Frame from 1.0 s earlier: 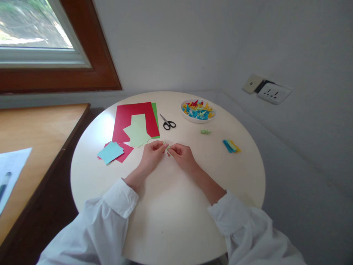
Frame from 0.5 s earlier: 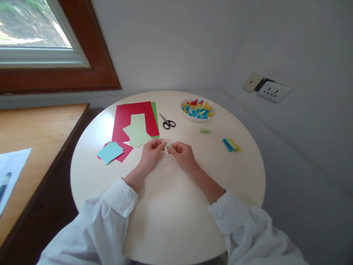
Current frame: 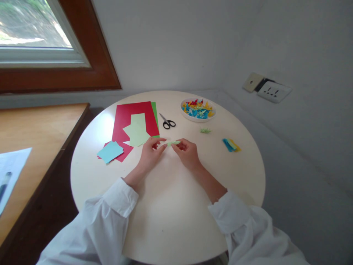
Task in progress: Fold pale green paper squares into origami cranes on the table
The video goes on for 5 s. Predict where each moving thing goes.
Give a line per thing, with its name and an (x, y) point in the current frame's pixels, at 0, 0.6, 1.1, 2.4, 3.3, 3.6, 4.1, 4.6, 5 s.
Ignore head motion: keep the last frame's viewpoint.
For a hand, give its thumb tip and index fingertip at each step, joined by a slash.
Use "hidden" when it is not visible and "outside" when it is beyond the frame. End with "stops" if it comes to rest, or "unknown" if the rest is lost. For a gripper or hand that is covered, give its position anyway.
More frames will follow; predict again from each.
left hand: (165, 144)/(166, 141) (168, 146)/(169, 145) (170, 146)/(168, 146) (169, 148)/(165, 147) (170, 148)/(169, 145) (169, 148)/(170, 145) (170, 147)/(168, 144) (173, 149)/(168, 146) (171, 147)/(166, 142)

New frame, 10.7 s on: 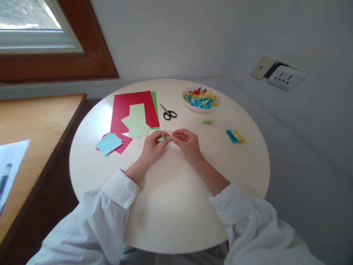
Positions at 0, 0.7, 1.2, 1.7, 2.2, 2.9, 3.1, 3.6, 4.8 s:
right hand: (171, 137)/(174, 135) (171, 137)/(173, 136) (171, 137)/(171, 135) (171, 137)/(169, 140) (172, 138)/(171, 141) (172, 138)/(171, 142) (170, 138)/(169, 140) (174, 135)/(173, 138) (169, 139)/(170, 137)

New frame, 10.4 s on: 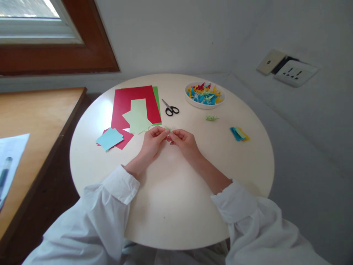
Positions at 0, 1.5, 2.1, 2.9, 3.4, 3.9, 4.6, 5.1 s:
left hand: (171, 131)/(167, 135) (171, 131)/(171, 130) (171, 132)/(174, 129) (172, 132)/(175, 131) (170, 129)/(172, 132) (168, 129)/(170, 133) (170, 129)/(168, 136) (171, 128)/(168, 142)
right hand: (169, 134)/(170, 135) (171, 132)/(177, 135) (174, 129)/(174, 131) (173, 134)/(174, 133) (175, 133)/(175, 136) (174, 135)/(175, 141) (174, 133)/(177, 143) (173, 130)/(176, 142)

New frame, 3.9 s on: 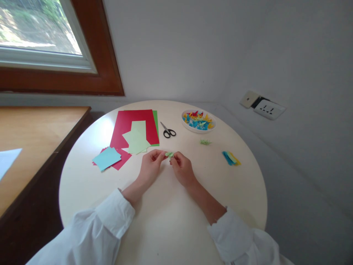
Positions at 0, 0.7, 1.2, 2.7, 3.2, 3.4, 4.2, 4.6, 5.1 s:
pale green origami crane: (169, 155) (168, 157) (169, 157) (171, 157) (171, 156) (171, 155) (204, 144) stops
left hand: (166, 152)/(167, 155) (168, 152)/(165, 159) (169, 152)/(165, 164) (167, 151)/(166, 162) (165, 149)/(164, 161) (164, 149)/(162, 161) (162, 147)/(158, 158) stops
right hand: (172, 158)/(172, 163) (171, 156)/(174, 166) (171, 154)/(173, 165) (176, 154)/(176, 162) (177, 152)/(178, 160) (179, 151)/(180, 160) (209, 145)/(203, 150) (210, 146)/(206, 151) (212, 143)/(208, 151)

